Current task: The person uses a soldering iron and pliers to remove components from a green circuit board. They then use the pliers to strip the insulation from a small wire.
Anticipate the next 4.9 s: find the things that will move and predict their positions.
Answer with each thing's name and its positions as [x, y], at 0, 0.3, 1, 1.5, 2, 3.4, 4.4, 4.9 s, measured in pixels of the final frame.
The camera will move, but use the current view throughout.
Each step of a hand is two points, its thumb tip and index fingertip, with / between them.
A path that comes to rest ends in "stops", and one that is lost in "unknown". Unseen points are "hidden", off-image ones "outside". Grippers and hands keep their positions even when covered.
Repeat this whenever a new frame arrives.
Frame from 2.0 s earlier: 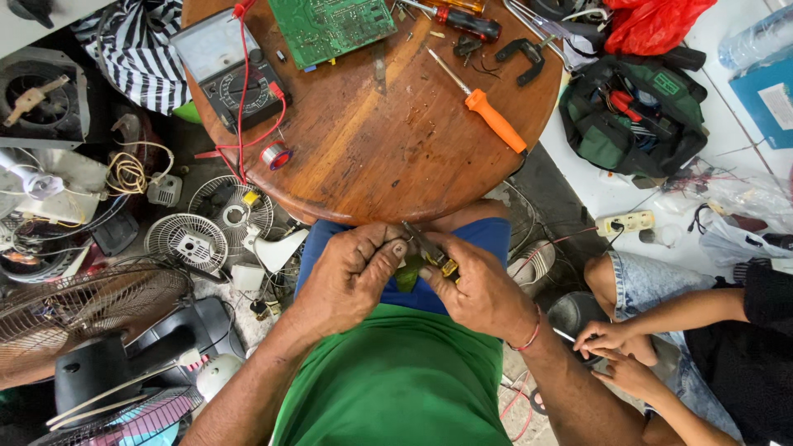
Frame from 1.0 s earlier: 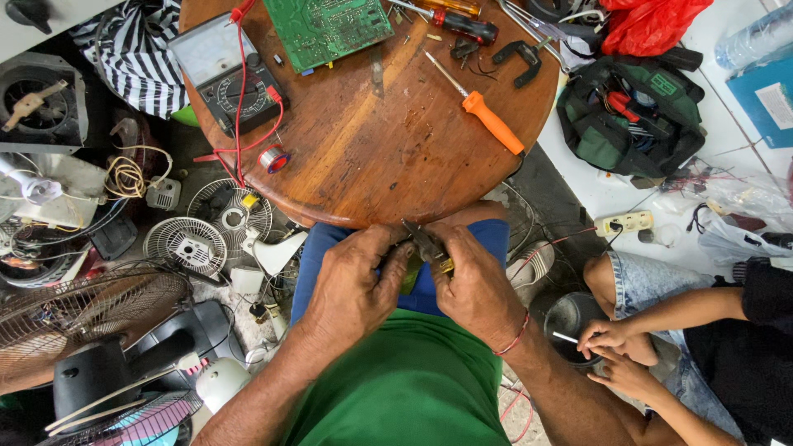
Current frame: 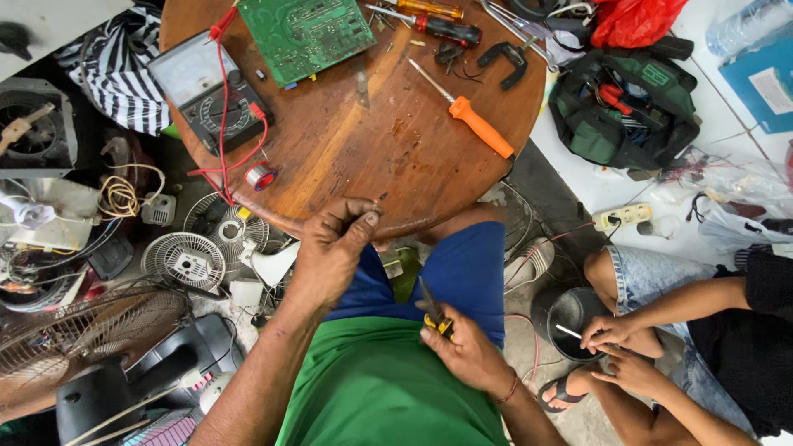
yellow and black needle-nose pliers: [436, 318] [438, 322] [430, 306] [421, 292] [409, 250] [383, 242] [380, 249] [386, 246]
small thin wire piece: [378, 202] [350, 209] hidden hidden [344, 221] [345, 231] stops
left hand: [374, 215]/[378, 214] [357, 211]/[345, 209] [339, 232]/[344, 226] [336, 241]/[341, 227] [345, 238]/[341, 237] [338, 237]/[342, 228] [341, 233]/[339, 229] [343, 232]/[339, 227]
right hand: [423, 329]/[417, 305] [435, 346]/[428, 316] [426, 325]/[417, 300] [423, 314]/[422, 276] [405, 276]/[412, 237] [386, 266]/[381, 240] [389, 273]/[377, 247] [395, 270]/[384, 244]

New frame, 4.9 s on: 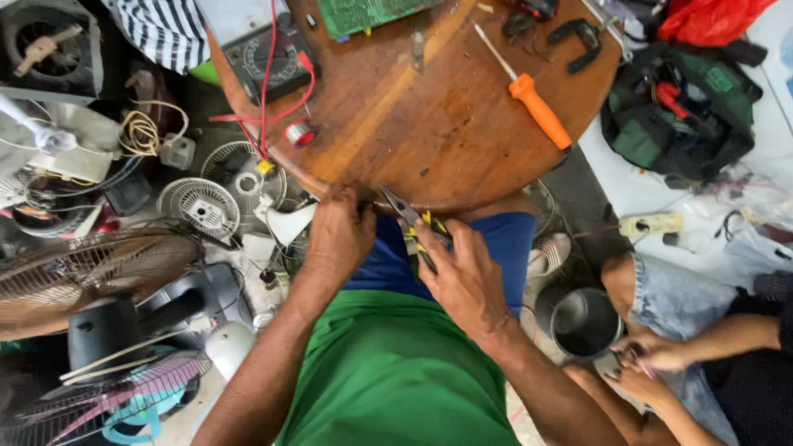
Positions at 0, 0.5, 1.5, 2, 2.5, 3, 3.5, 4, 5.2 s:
yellow and black needle-nose pliers: [421, 227] [462, 241] [470, 240] [470, 244] [473, 241] [469, 249] stops
small thin wire piece: [378, 204] [393, 199] [432, 227] [433, 223] [434, 227] [439, 233] [435, 235] [440, 221] [446, 234]
left hand: [376, 205]/[372, 199] [384, 218]/[394, 208] [419, 245]/[432, 228] [430, 235]/[436, 246] [435, 236]/[433, 263] [438, 239]/[428, 263] [439, 243]/[439, 254] [430, 229]/[438, 236] [434, 245]/[447, 238]
right hand: [426, 253]/[419, 224] [450, 270]/[457, 226] [470, 256]/[487, 208] [468, 261]/[483, 214] [476, 256]/[493, 207] [469, 266]/[474, 230] [462, 273]/[463, 249] [466, 260]/[467, 235] [461, 270]/[467, 218]

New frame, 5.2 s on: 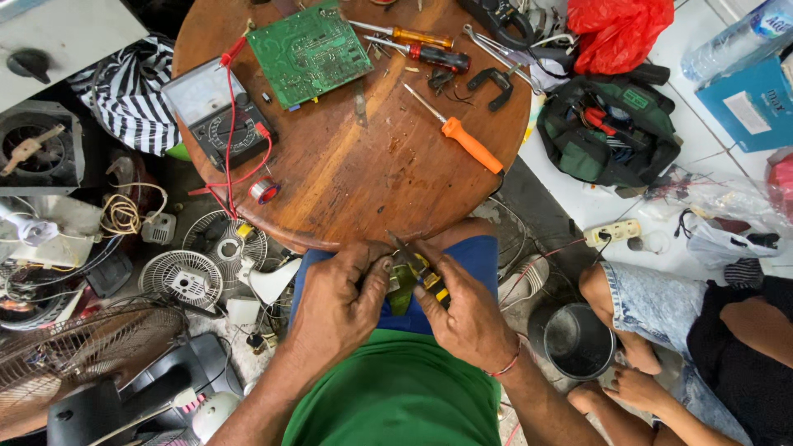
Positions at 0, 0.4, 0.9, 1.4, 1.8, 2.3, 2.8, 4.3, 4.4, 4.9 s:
left hand: [383, 265]/[395, 258] [387, 263]/[395, 267] [383, 263]/[388, 270] [382, 265]/[385, 266] [375, 266]/[380, 265] [385, 266]/[383, 260] [379, 268]/[374, 266] [385, 267]/[383, 261] [382, 266]/[384, 261] [392, 260]/[391, 251]
right hand: [415, 286]/[415, 240] [408, 278]/[405, 241] [401, 283]/[400, 262] [404, 293]/[399, 281] [405, 285]/[399, 264] [401, 277]/[399, 239] [408, 278]/[403, 248] stops

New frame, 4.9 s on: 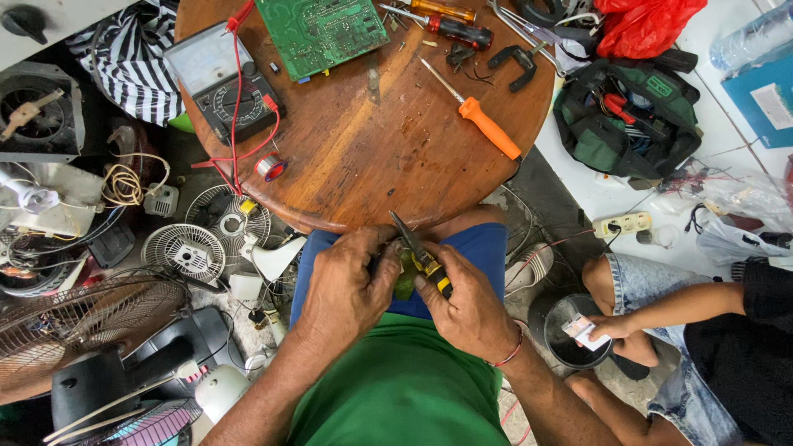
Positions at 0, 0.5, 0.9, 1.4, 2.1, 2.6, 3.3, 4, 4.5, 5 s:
yellow and black needle-nose pliers: [425, 259] [423, 258] [424, 259] [426, 259] [423, 261] [424, 261] [433, 261] [429, 277] [436, 270] [425, 244]
left hand: [403, 247]/[402, 238] [398, 247]/[397, 243] [400, 245]/[399, 245] [400, 247]/[403, 248] [399, 251]/[401, 250] [395, 245]/[392, 241] [385, 227]/[381, 220] [352, 205]/[349, 193] [364, 189]/[365, 192] [374, 194]/[365, 198]
right hand: [417, 271]/[414, 239] [409, 267]/[414, 229] [415, 269]/[415, 234] [418, 266]/[417, 229] [422, 279]/[419, 243] [413, 266]/[417, 220] [420, 270]/[425, 237] [419, 288]/[425, 269] [425, 297]/[434, 258] [423, 267]/[425, 222]

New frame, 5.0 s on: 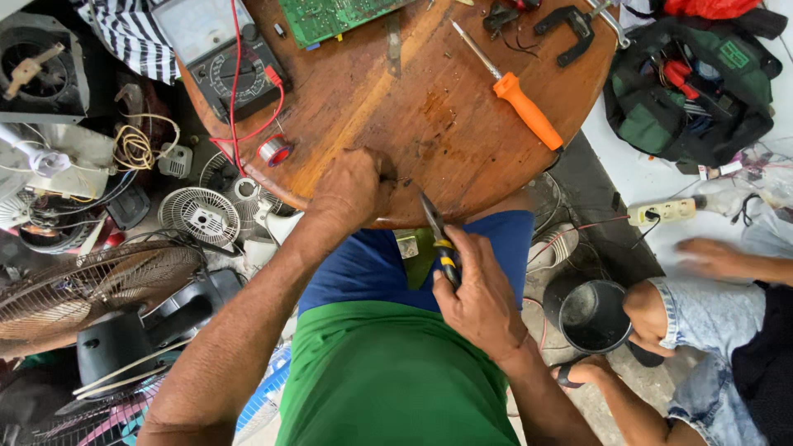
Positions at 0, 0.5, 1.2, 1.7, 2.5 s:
yellow and black needle-nose pliers: [444, 245] [439, 218] [437, 231] [452, 236] [454, 238]
small thin wire piece: hidden hidden [385, 181] [405, 185] [410, 197]
left hand: [391, 183]/[381, 186] [396, 168]/[385, 167] [397, 182]/[388, 181] [404, 186]/[396, 186] [414, 202]/[406, 203]
right hand: [440, 270]/[446, 221] [430, 247]/[438, 211] [435, 260]/[443, 216] [453, 250]/[458, 220] [452, 266]/[469, 233]

